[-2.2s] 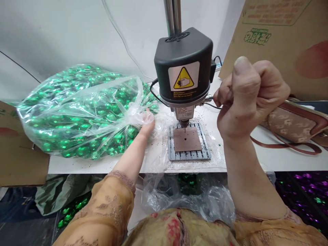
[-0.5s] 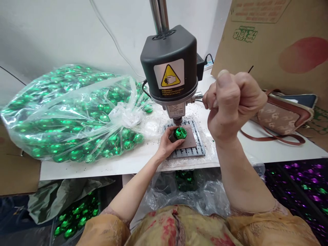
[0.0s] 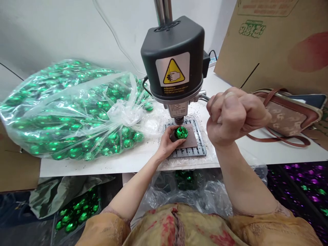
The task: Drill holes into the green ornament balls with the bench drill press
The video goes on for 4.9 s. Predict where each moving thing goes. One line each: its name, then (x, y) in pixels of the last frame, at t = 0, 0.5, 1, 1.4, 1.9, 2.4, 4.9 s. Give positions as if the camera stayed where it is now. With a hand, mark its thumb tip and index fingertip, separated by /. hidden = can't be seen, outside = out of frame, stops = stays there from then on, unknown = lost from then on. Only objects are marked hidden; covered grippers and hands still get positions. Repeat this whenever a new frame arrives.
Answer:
green ornament ball: (182, 133) (182, 133) (181, 133) (196, 179) hidden hidden hidden
left hand: (186, 139)/(179, 128) (186, 139)/(178, 128) (186, 138)/(179, 127) (202, 191)/(201, 173) unknown
right hand: (226, 97)/(231, 122) (220, 111)/(226, 127) (226, 70)/(233, 106) (221, 28)/(232, 73) (232, 31)/(230, 78) (234, 36)/(226, 88) (221, 43)/(202, 78)

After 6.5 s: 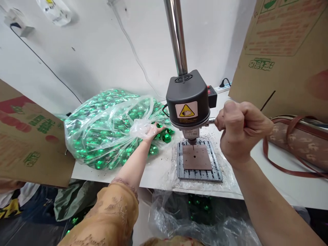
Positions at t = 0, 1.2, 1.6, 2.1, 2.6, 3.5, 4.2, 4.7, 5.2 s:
green ornament ball: (159, 127) (175, 142) (179, 148) (189, 148) (193, 151) (197, 153) (197, 153) (196, 152) (205, 216)
left hand: (165, 126)/(160, 124) (167, 134)/(172, 133) (178, 144)/(176, 140) (191, 152)/(185, 143) (197, 157)/(191, 145) (202, 158)/(194, 147) (202, 159)/(195, 147) (202, 157)/(193, 147) (204, 203)/(201, 187)
right hand: (227, 104)/(230, 129) (229, 107)/(234, 130) (232, 108)/(236, 129) (231, 111)/(236, 131) (231, 113)/(237, 131) (232, 120)/(240, 140) (227, 135)/(238, 150) (231, 112)/(241, 138) (230, 98)/(234, 124)

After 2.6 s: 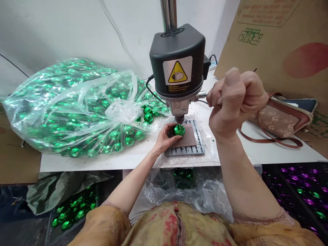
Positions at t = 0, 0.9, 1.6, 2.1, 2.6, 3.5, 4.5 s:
green ornament ball: (179, 131) (182, 132) (182, 132) (181, 132) (189, 185) hidden hidden
green ornament ball: hidden hidden hidden hidden hidden (173, 134) (182, 133)
left hand: (183, 136)/(177, 125) (187, 137)/(179, 127) (187, 137)/(180, 127) (187, 136)/(179, 127) (188, 174)/(186, 162) (175, 137)/(172, 127) (186, 137)/(179, 127)
right hand: (232, 72)/(229, 102) (230, 83)/(230, 111) (219, 105)/(225, 122) (228, 76)/(231, 109) (230, 55)/(228, 93) (232, 56)/(228, 94) (228, 81)/(230, 111)

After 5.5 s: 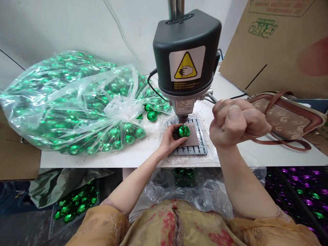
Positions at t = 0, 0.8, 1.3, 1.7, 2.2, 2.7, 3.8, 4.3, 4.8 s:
drill press feed lever: (213, 98) (212, 93) (213, 92) (215, 92) (216, 92) (214, 95) (213, 97) (212, 90) (212, 94)
green ornament ball: (184, 132) (195, 180) hidden hidden hidden hidden hidden hidden hidden
green ornament ball: (152, 116) (152, 116) (154, 114) (179, 129) (185, 131) (187, 130) (186, 131) (189, 175) hidden
left hand: (188, 137)/(181, 126) (199, 190)/(196, 168) (160, 116)/(155, 109) (178, 131)/(175, 123) (187, 136)/(183, 125) (188, 137)/(181, 126) (189, 137)/(181, 126) (199, 187)/(199, 170) (158, 115)/(159, 108)
right hand: (230, 109)/(233, 127) (250, 50)/(243, 94) (251, 50)/(242, 96) (254, 49)/(245, 96) (250, 52)/(248, 95) (244, 85)/(241, 117) (234, 101)/(236, 125) (251, 31)/(243, 80) (252, 36)/(251, 90)

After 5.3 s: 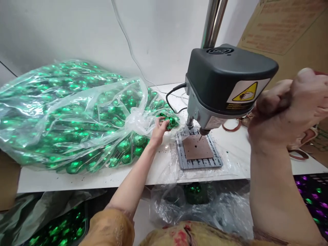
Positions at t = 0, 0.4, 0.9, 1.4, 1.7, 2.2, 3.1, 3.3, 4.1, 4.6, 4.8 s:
drill press feed lever: (252, 111) (252, 114) (254, 111) (255, 111) (250, 112) (247, 113) (244, 118) (249, 112) (254, 109) stops
green ornament ball: (167, 123) (184, 135) (194, 138) (197, 142) (198, 143) (199, 143) (199, 144) (199, 144) hidden hidden hidden
green ornament ball: hidden (175, 120) (175, 120) (175, 120) (175, 120) (175, 120) (175, 120) (175, 120) (171, 121) (176, 124) (189, 138)
left hand: (169, 119)/(165, 117) (183, 132)/(179, 128) (197, 141)/(192, 133) (201, 149)/(196, 135) (201, 149)/(197, 136) (202, 150)/(197, 136) (201, 150)/(196, 137) (201, 149)/(196, 136) (174, 126)/(175, 120) (180, 121)/(172, 120) (190, 137)/(180, 134)
right hand: (303, 70)/(293, 105) (308, 71)/(295, 104) (306, 70)/(293, 105) (315, 66)/(294, 104) (300, 94)/(289, 122) (287, 111)/(278, 131) (267, 129)/(270, 142) (287, 98)/(277, 125) (299, 73)/(292, 110) (304, 73)/(288, 110) (303, 75)/(289, 110)

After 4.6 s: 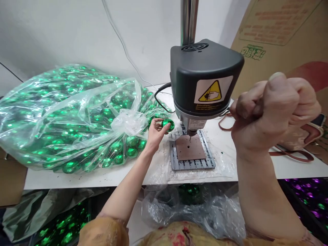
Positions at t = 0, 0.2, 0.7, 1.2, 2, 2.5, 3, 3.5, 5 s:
drill press feed lever: (230, 109) (230, 110) (231, 110) (230, 112) (226, 115) (227, 118) (231, 109) (231, 110) (234, 109)
green ornament ball: (168, 125) (180, 139) (187, 143) (190, 144) (190, 144) (190, 144) (204, 197) hidden hidden
green ornament ball: hidden (154, 133) (154, 133) (154, 133) (154, 133) (154, 133) (154, 133) (150, 130) (192, 145)
left hand: (171, 122)/(164, 120) (179, 138)/(171, 135) (189, 146)/(184, 137) (193, 148)/(188, 137) (193, 148)/(188, 137) (193, 148)/(188, 137) (214, 219)/(208, 194) (157, 133)/(158, 129) (193, 149)/(188, 137)
right hand: (273, 70)/(266, 112) (274, 72)/(266, 112) (277, 80)/(266, 116) (276, 96)/(267, 128) (251, 122)/(252, 141) (253, 127)/(254, 145) (272, 70)/(267, 107) (275, 73)/(264, 111) (278, 84)/(263, 118)

